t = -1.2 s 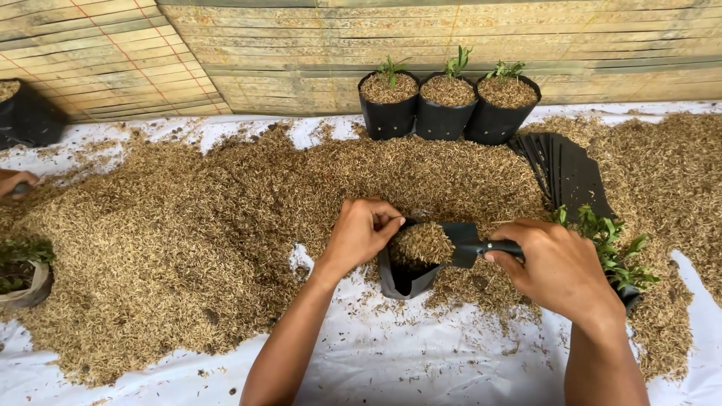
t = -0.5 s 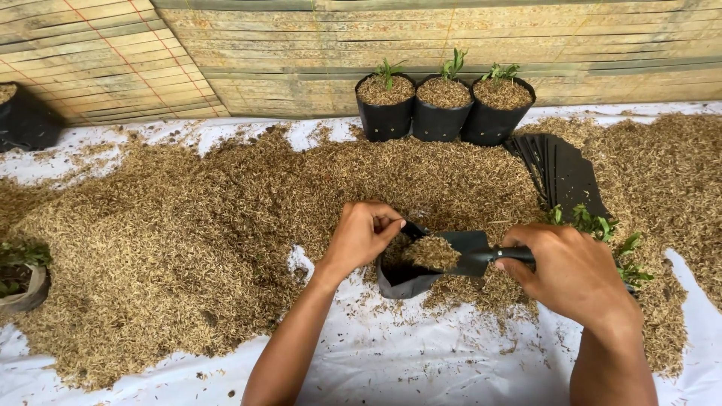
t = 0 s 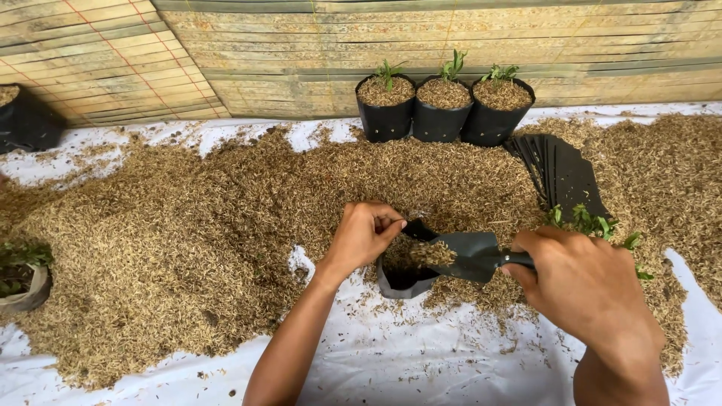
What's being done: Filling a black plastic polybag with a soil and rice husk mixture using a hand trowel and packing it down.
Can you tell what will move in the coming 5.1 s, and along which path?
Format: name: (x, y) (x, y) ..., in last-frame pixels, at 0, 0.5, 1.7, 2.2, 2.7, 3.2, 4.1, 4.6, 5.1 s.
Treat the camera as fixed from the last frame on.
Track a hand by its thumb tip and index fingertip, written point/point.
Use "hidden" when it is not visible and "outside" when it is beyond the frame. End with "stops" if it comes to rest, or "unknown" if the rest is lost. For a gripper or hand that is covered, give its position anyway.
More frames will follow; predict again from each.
black hand trowel: (487, 257) (521, 196) (495, 199) (476, 208) (428, 234) (424, 238) (411, 239) (420, 236) (419, 242)
left hand: (397, 227)/(404, 224) (385, 214)/(390, 217) (391, 207)/(391, 208) (425, 225)/(419, 192) (375, 235)/(377, 226) (371, 237)/(373, 229) (389, 233)/(395, 234) (387, 231)/(396, 226) (392, 233)/(399, 232)
right hand: (517, 261)/(525, 260) (531, 203)/(549, 200) (516, 205)/(516, 189) (471, 203)/(463, 201) (427, 234)/(421, 229) (425, 236)/(414, 230) (418, 238)/(405, 238) (429, 235)/(417, 234) (425, 240)/(421, 239)

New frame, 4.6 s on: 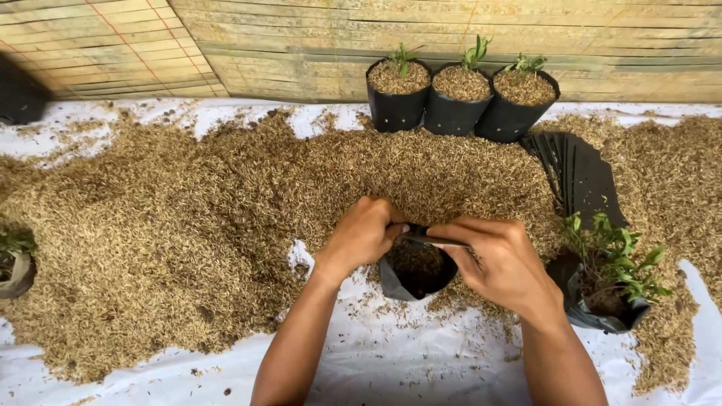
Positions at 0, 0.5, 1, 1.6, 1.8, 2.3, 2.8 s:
black hand trowel: (434, 240) (432, 247) (431, 259) (469, 239) (444, 257) (449, 253) (455, 243)
open black plastic polybag: (415, 267) (416, 266) (414, 266) (423, 250) (414, 251) (418, 256) (424, 270)
left hand: (395, 229)/(404, 224) (399, 231)/(407, 230) (404, 237)/(411, 234) (453, 305)/(436, 274) (431, 279)/(440, 271) (416, 296)/(414, 280) (423, 270)/(410, 271)
right hand: (444, 240)/(430, 238) (440, 245)/(434, 244) (444, 257)/(431, 257) (474, 240)/(461, 236) (454, 262)/(449, 263) (459, 252)/(451, 252) (456, 243)/(449, 242)

